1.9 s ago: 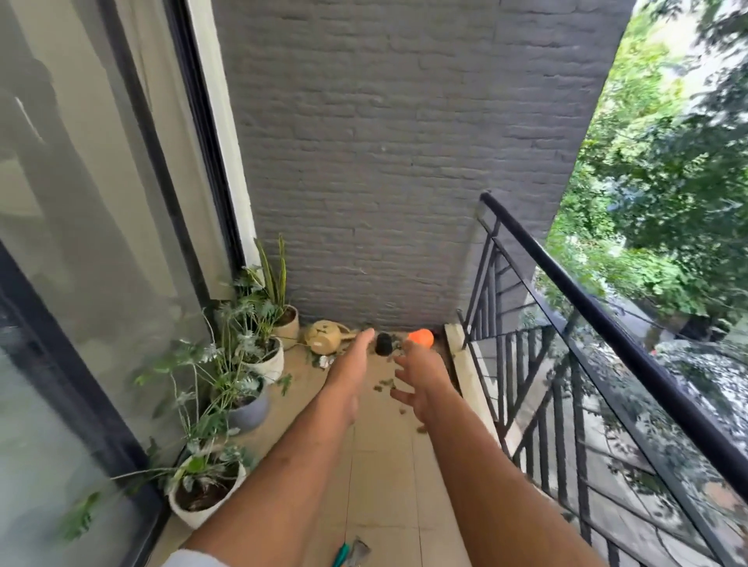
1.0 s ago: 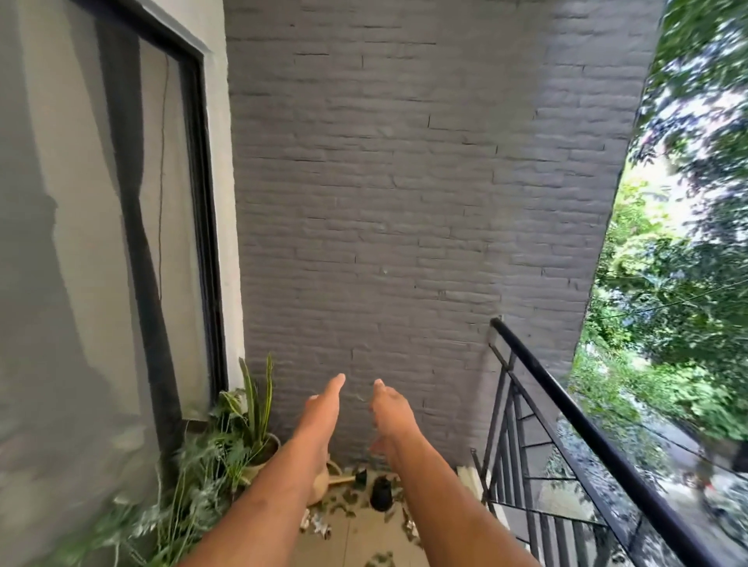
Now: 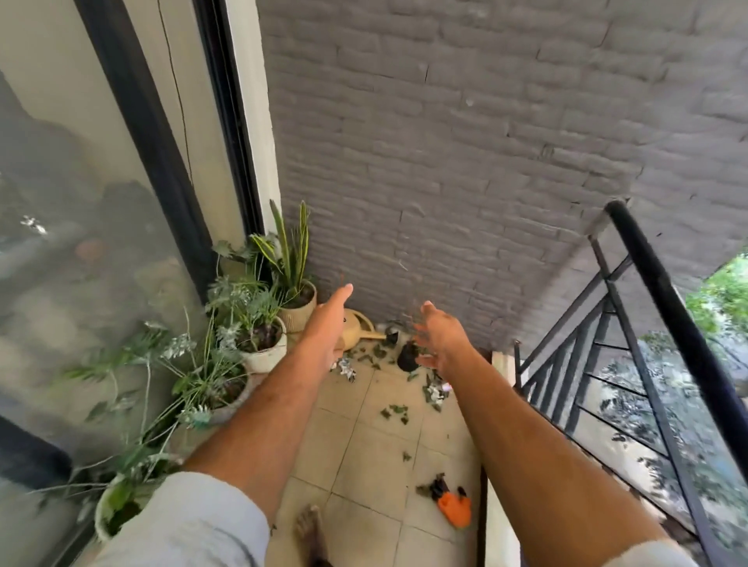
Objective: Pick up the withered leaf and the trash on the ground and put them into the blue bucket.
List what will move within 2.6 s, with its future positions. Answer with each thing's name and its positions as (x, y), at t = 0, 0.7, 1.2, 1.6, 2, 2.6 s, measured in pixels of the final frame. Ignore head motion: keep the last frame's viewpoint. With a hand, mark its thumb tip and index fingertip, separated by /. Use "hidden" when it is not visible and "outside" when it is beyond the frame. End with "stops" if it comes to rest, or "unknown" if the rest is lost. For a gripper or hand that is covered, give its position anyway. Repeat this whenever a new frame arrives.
left hand: (350, 285)/(342, 303) (350, 286)/(350, 305) (370, 277)/(368, 291) (369, 291)/(363, 304) (353, 333)/(346, 340) (334, 371)/(331, 370)
right hand: (423, 305)/(412, 319) (427, 312)/(423, 317) (444, 305)/(438, 307) (419, 310)/(416, 312) (393, 344)/(390, 347) (365, 330)/(363, 336)

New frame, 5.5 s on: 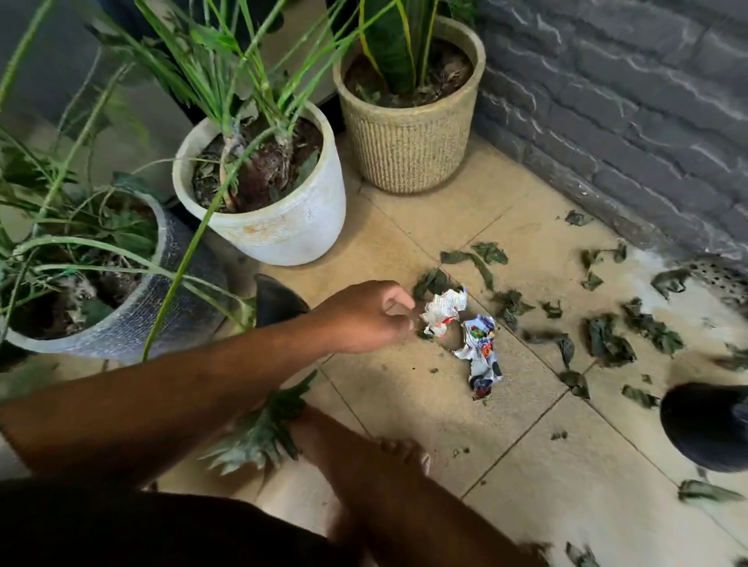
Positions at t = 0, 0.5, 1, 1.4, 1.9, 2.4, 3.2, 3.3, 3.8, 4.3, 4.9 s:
bunch of withered leaves and crumpled paper: (473, 331) (473, 331) (473, 331) (473, 331) (473, 331) (504, 349) (503, 378) (509, 385) (509, 385) (509, 378) (517, 381)
left hand: (415, 321)/(415, 303) (378, 301)/(359, 281) (392, 312)/(388, 289) (431, 321)/(423, 294) (479, 247)/(461, 236) (483, 311)/(496, 297) (507, 330)/(511, 322) (510, 302)/(522, 302) (598, 263)/(607, 226) (513, 297)/(521, 288) (462, 304)/(463, 293)

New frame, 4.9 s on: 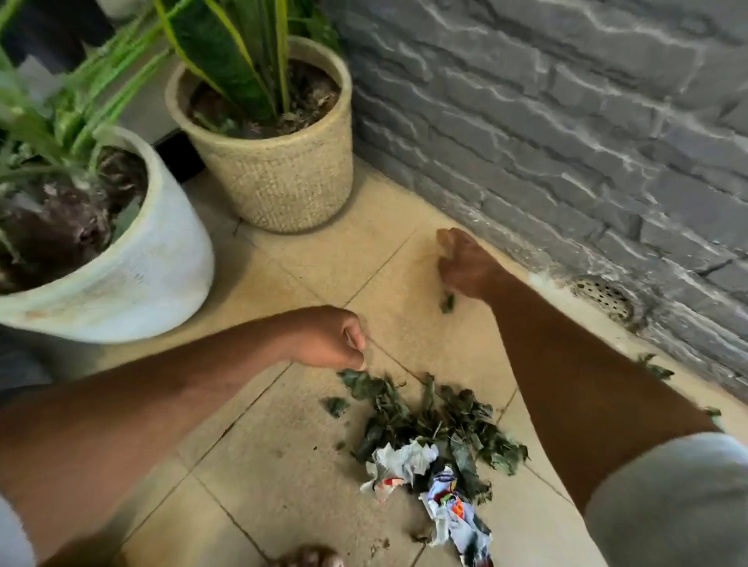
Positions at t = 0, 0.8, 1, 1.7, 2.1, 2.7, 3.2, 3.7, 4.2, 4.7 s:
bunch of withered leaves and crumpled paper: (430, 450) (426, 469) (419, 478) (415, 466) (468, 473) (335, 418) (316, 407) (281, 451) (419, 428) (435, 499)
left hand: (361, 365)/(361, 348) (342, 464)/(376, 399) (326, 494)/(409, 395) (349, 477)/(380, 473) (368, 429)/(382, 431) (363, 404)/(355, 407) (337, 394)/(326, 402) (304, 425)/(306, 420) (321, 502)/(323, 451) (348, 437)/(346, 435)
right hand: (442, 270)/(436, 249) (461, 500)/(470, 416) (431, 540)/(467, 414) (459, 501)/(454, 477) (480, 506)/(464, 490) (482, 454)/(479, 467) (463, 379)/(475, 387) (321, 448)/(355, 427) (438, 383)/(418, 401) (463, 429)/(437, 414)

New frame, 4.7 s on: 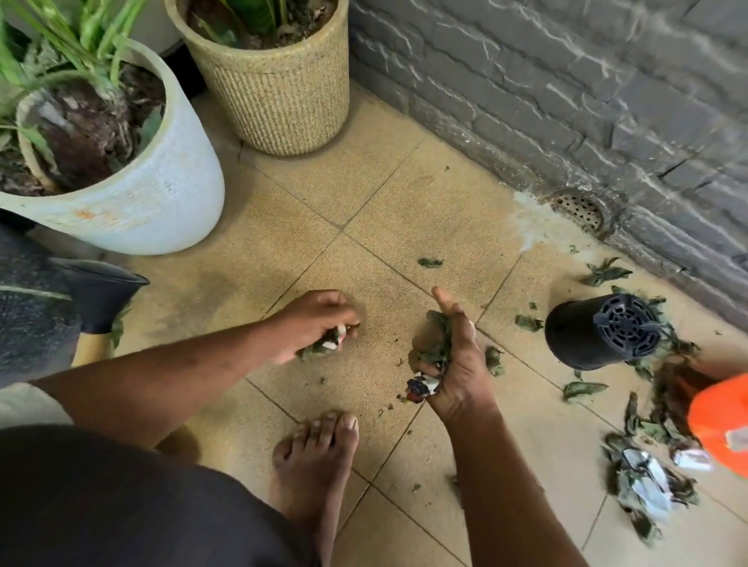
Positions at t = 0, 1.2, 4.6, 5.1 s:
bunch of withered leaves and crumpled paper: (430, 360) (388, 324) hidden hidden
left hand: (358, 321)/(356, 319) (354, 407)/(370, 393) unknown
right hand: (453, 305)/(432, 299) (444, 290)/(482, 277) (413, 316)/(411, 321) (415, 323)/(417, 335)

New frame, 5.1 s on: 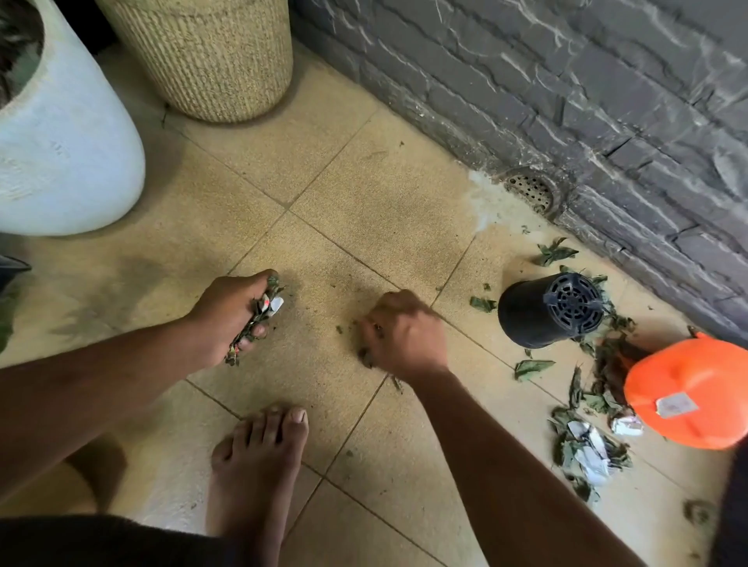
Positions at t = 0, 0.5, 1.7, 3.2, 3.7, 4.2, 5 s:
bunch of withered leaves and crumpled paper: hidden (262, 315) (322, 319) hidden hidden hidden hidden
right hand: (367, 308)/(371, 320) (389, 329)/(417, 296) (415, 325)/(392, 359) unknown

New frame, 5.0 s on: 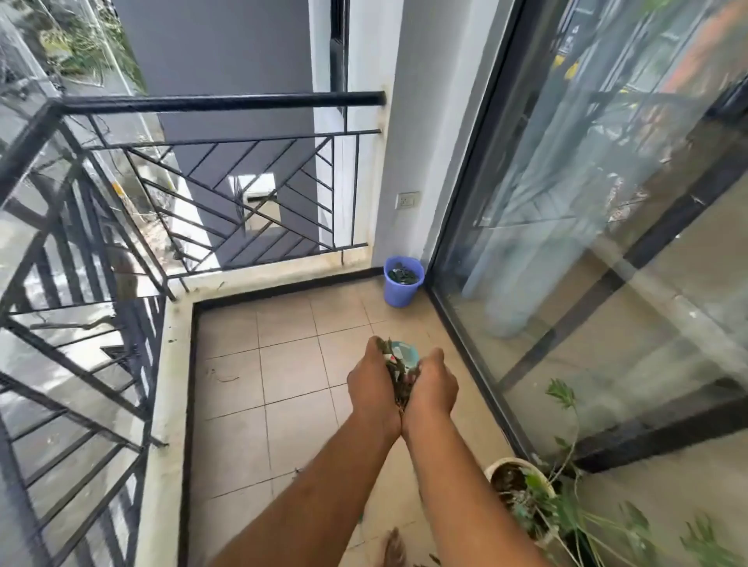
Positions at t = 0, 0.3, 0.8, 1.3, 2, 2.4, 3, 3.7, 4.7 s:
bunch of withered leaves and crumpled paper: (397, 374) (408, 304) (384, 248) (359, 192) (405, 196) (407, 246) (412, 242) hidden hidden
left hand: (387, 349)/(399, 360) (401, 283)/(409, 294) (372, 227)/(383, 233) (349, 175)/(356, 177) (406, 181)/(407, 193) (410, 232)/(411, 246) (405, 234)/(409, 240) (479, 190)/(473, 205) (388, 417)/(383, 429)
right hand: (429, 347)/(410, 358) (437, 283)/(422, 296) (399, 229)/(394, 237) (374, 174)/(363, 179) (418, 186)/(412, 186) (419, 240)/(413, 240) (420, 255)/(419, 257) (473, 203)/(473, 209) (336, 410)/(352, 408)

